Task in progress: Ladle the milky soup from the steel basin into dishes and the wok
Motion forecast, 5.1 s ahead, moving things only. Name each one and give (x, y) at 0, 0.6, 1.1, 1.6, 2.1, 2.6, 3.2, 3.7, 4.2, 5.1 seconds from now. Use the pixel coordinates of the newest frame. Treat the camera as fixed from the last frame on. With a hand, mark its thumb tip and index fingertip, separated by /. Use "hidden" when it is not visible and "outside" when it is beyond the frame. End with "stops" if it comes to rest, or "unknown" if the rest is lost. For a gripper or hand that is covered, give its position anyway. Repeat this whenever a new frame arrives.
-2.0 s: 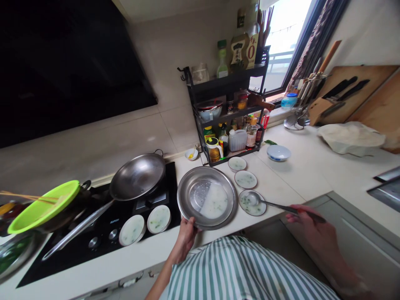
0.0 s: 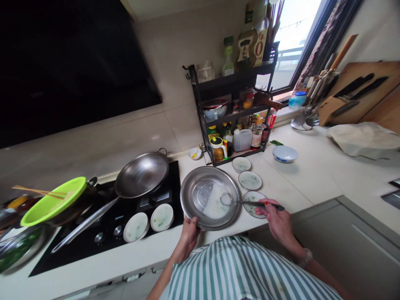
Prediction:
long steel ladle: (250, 203) (249, 203) (257, 203) (288, 208) (285, 211) (260, 205) (247, 207) (249, 206) (249, 205) (275, 204)
right hand: (265, 201)/(261, 201) (265, 201)/(262, 201) (274, 202)/(272, 202) (304, 208)/(299, 207) (301, 219)/(291, 213) (271, 206)/(267, 204) (261, 204)/(257, 205) (265, 203)/(262, 204) (264, 203)/(261, 203) (296, 205)/(294, 204)

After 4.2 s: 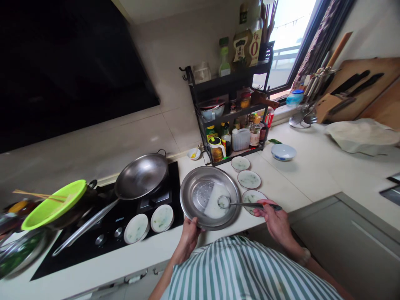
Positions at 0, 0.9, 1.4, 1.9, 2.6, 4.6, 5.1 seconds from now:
long steel ladle: (248, 204) (274, 202) (279, 210) (260, 204) (245, 203) hidden (283, 211)
right hand: (263, 201)/(260, 202) (294, 202)/(292, 201) (296, 229)/(288, 222) (278, 206)/(271, 204) (258, 203)/(255, 202) unknown

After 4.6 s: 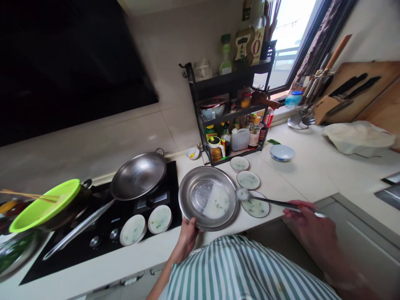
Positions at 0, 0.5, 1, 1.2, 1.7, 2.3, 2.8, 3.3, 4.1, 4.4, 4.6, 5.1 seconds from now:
long steel ladle: hidden (283, 213) (262, 207) (245, 207) (246, 205) (247, 205) (248, 206) (267, 204) (290, 212) (283, 207) (256, 204) (248, 204)

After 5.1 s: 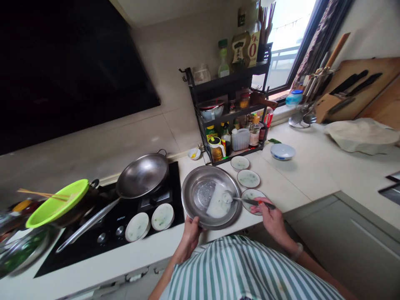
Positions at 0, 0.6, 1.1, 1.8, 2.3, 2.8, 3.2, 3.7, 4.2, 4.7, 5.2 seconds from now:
long steel ladle: (247, 201) (251, 202) (251, 202) (275, 201) (282, 211) (260, 207) (244, 204) (249, 203) (249, 203) (273, 200) (280, 210)
right hand: (259, 201)/(255, 200) (266, 200)/(263, 200) (265, 199)/(263, 201) (293, 202)/(290, 201) (296, 223)/(291, 217) unknown

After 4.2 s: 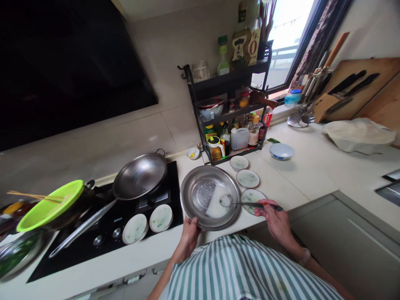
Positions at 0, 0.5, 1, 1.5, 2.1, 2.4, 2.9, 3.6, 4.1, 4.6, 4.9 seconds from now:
long steel ladle: (249, 204) (274, 202) (281, 211) (261, 205) (248, 209) (250, 208) (251, 207) (276, 203) (287, 211) (263, 208) (252, 206)
right hand: (264, 202)/(261, 202) (293, 203)/(289, 202) (295, 225)/(289, 223) (278, 208)/(272, 206) (263, 207)/(258, 206) (266, 206)/(262, 206) (266, 205)/(262, 205) (296, 205)/(292, 203) (304, 223)/(294, 219) unknown

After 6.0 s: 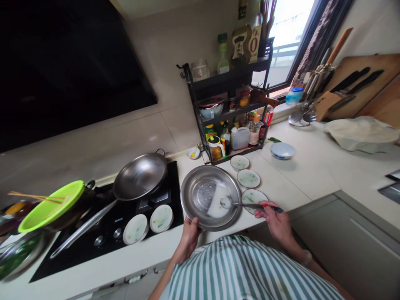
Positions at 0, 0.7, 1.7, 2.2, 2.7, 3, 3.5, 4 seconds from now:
long steel ladle: (249, 205) (285, 203) (281, 204) (241, 208) (248, 206) (248, 206) (254, 204) hidden
right hand: (264, 204)/(261, 203) (307, 204)/(304, 204) (301, 206)/(296, 205) (254, 209)/(249, 209) (263, 205)/(258, 204) (263, 204)/(259, 204) (272, 203)/(270, 202) unknown

